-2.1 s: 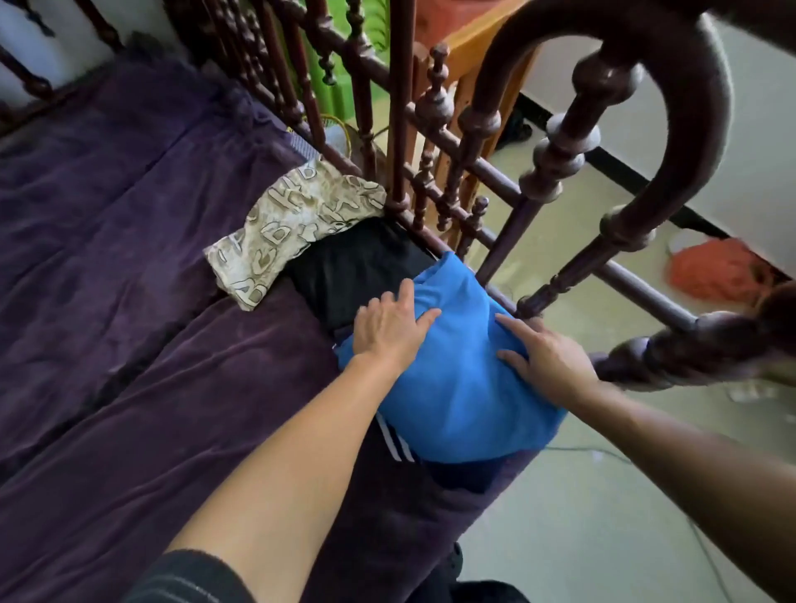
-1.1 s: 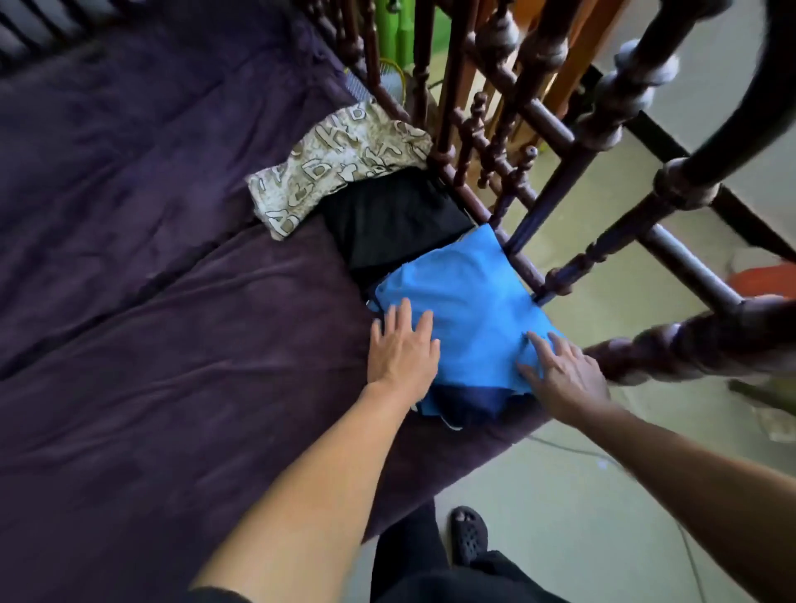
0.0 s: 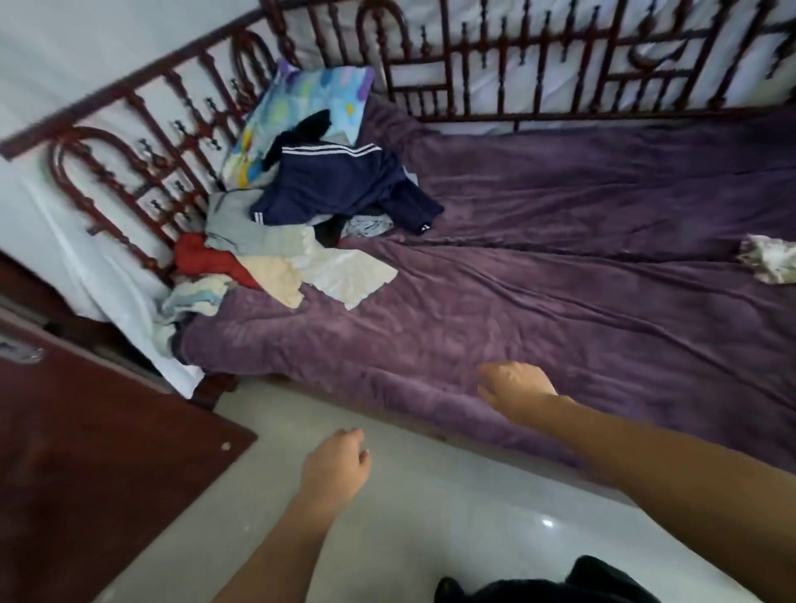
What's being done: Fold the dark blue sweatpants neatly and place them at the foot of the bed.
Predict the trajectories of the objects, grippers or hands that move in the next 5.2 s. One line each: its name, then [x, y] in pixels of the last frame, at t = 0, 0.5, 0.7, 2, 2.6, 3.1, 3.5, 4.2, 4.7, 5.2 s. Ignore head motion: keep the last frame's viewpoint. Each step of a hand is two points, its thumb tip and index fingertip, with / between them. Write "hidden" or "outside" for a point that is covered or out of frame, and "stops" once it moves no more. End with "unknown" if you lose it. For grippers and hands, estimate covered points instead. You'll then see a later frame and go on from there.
dark blue sweatpants with white stripes: [342, 184] [342, 184] [342, 184] [328, 200] [344, 249] [398, 293] [463, 279] [606, 376] [615, 364] [578, 376]
left hand: [365, 444]/[360, 435] [290, 332]/[289, 330] [262, 290]/[263, 291] [230, 225]/[235, 214] [297, 282]/[302, 273] [362, 264]/[370, 264] [485, 175]/[496, 166] [740, 285]/[745, 281] [649, 298]/[640, 289] [517, 293]/[515, 293]
right hand: [480, 384]/[482, 378] [389, 309]/[393, 309] [351, 280]/[353, 278] [262, 239]/[272, 240] [289, 270]/[287, 268] [408, 335]/[408, 345] [547, 338]/[557, 339] outside [770, 387]/[786, 377] [639, 314]/[641, 311]

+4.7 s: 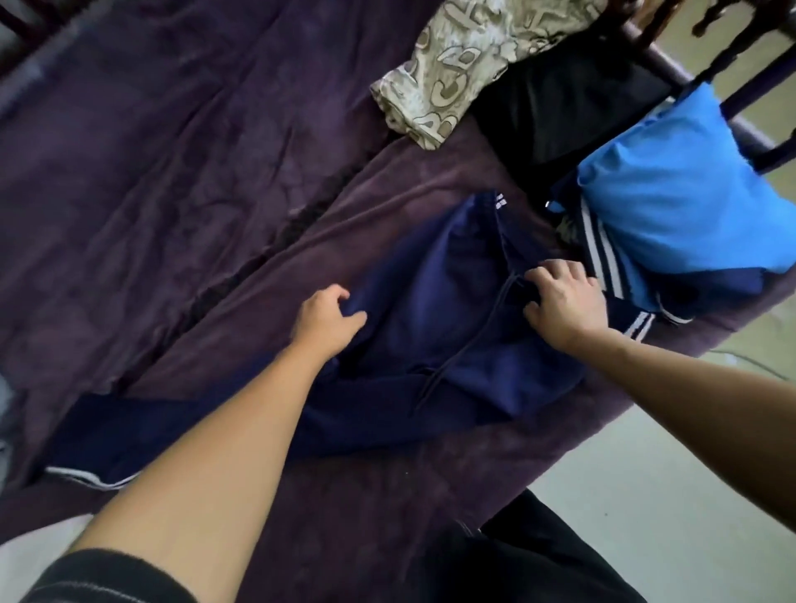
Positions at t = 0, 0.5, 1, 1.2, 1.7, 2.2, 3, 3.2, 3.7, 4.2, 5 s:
dark blue sweatpants with white stripes: [404, 354] [347, 382] [277, 372] [249, 366] [155, 448] [216, 413] [183, 452] [141, 497] [203, 509] [279, 482] [361, 426]
left hand: [364, 314]/[347, 298] [247, 401]/[245, 398] [149, 391]/[140, 378] [155, 488]/[145, 470] [118, 492]/[122, 488] [105, 461]/[59, 442] outside [101, 534]/[102, 518] [134, 583]/[127, 585] [309, 548]/[305, 513] [346, 492]/[344, 483]
right hand: [531, 308]/[531, 277] [373, 296]/[372, 283] [304, 291]/[303, 270] [249, 412]/[246, 391] [213, 518]/[227, 510] [207, 438]/[219, 400] [218, 504]/[199, 472] [223, 522]/[216, 499] [258, 520]/[271, 510] [476, 461]/[480, 417] [506, 335]/[537, 295]

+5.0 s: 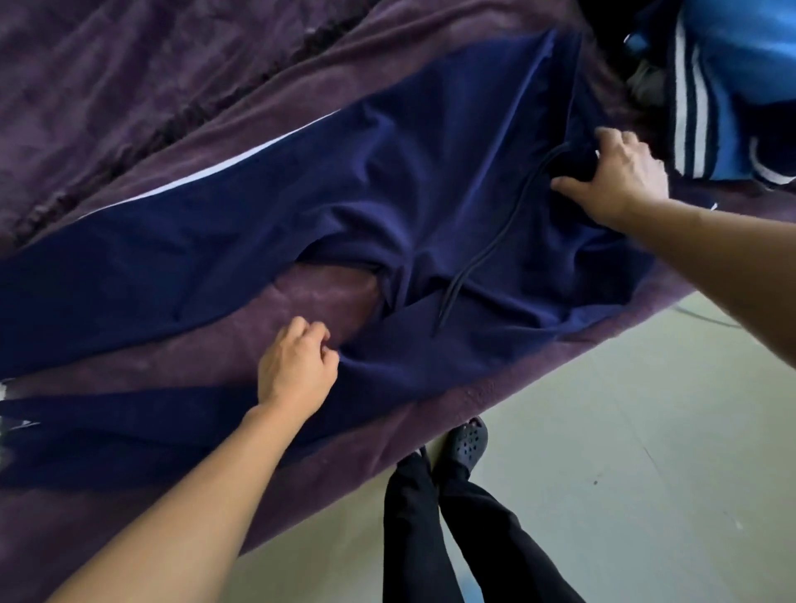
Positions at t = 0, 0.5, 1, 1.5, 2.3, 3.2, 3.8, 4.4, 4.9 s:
dark blue sweatpants with white stripes: [361, 230] [392, 228] [409, 190] [399, 205] [380, 191] [274, 242] [133, 256] [202, 233] [241, 154]
left hand: [324, 348]/[323, 340] [325, 184]/[294, 151] [329, 95]/[327, 98] [461, 340]/[447, 288] [313, 96]/[301, 94] [125, 405]/[113, 393] outside [9, 303]/outside [175, 165]/[152, 154]
right hand: [554, 184]/[599, 141] [535, 89]/[562, 94] [564, 21]/outside [630, 263]/[612, 211] outside [241, 230]/[244, 230] [150, 200]/[161, 197] [162, 269]/[171, 228] [333, 172]/[347, 165]

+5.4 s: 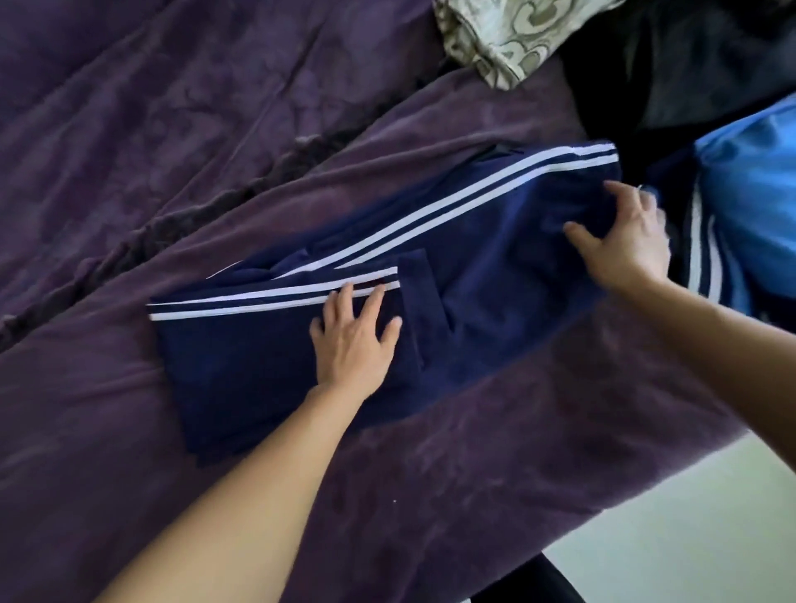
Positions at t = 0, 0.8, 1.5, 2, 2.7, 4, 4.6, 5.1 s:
dark blue sweatpants with white stripes: [417, 292] [295, 342] [325, 326] [330, 406] [675, 375] [658, 69] [637, 36] [637, 36]
left hand: [395, 316]/[375, 280] [101, 392]/[92, 378] [207, 299]/[166, 266] [214, 399]/[204, 375] [639, 323]/[670, 301] outside [666, 73]/[640, 55] [684, 482]/[649, 459]
right hand: [566, 226]/[605, 190] [223, 310]/[268, 257] [297, 270]/[310, 200] [366, 396]/[393, 366] outside outside [792, 94]/[788, 78] outside

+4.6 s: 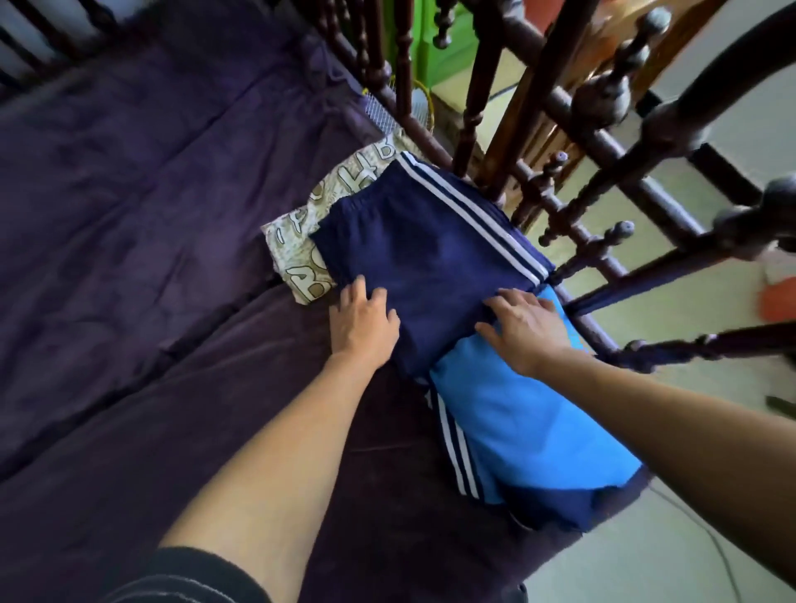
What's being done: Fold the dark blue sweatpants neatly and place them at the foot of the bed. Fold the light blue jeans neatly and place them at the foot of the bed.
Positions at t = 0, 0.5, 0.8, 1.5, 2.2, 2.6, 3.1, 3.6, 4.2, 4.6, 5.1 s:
left hand: [391, 310]/[381, 291] outside outside unknown
right hand: [478, 322]/[487, 300] [428, 599]/[431, 573] outside outside outside outside outside outside outside outside unknown

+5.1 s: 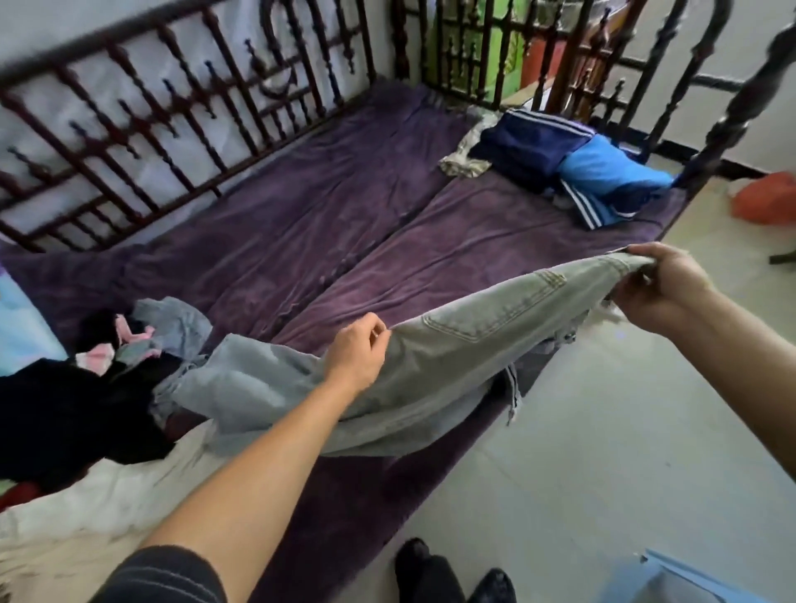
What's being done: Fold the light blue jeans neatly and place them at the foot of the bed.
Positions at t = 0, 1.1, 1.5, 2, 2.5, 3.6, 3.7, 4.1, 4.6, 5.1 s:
light blue jeans: [404, 373] [461, 245] [450, 230] [443, 258] [448, 270] [406, 268] [401, 273] [411, 274] [426, 274] [429, 270]
left hand: [385, 329]/[382, 337] [415, 212]/[419, 212] [375, 205]/[365, 212] [499, 309]/[479, 297] [506, 304]/[506, 306] [313, 368]/[291, 366] [303, 370]/[275, 377] [306, 393]/[305, 403] [311, 440]/[300, 441] [322, 318]/[308, 324]
right hand: [625, 248]/[626, 252] [564, 145]/[561, 136] [485, 162]/[483, 163] [540, 252]/[545, 243] [571, 230]/[570, 222] [312, 250]/[313, 252] [300, 252]/[300, 252] [425, 385]/[404, 359] [457, 394]/[441, 393] [432, 298]/[424, 287]

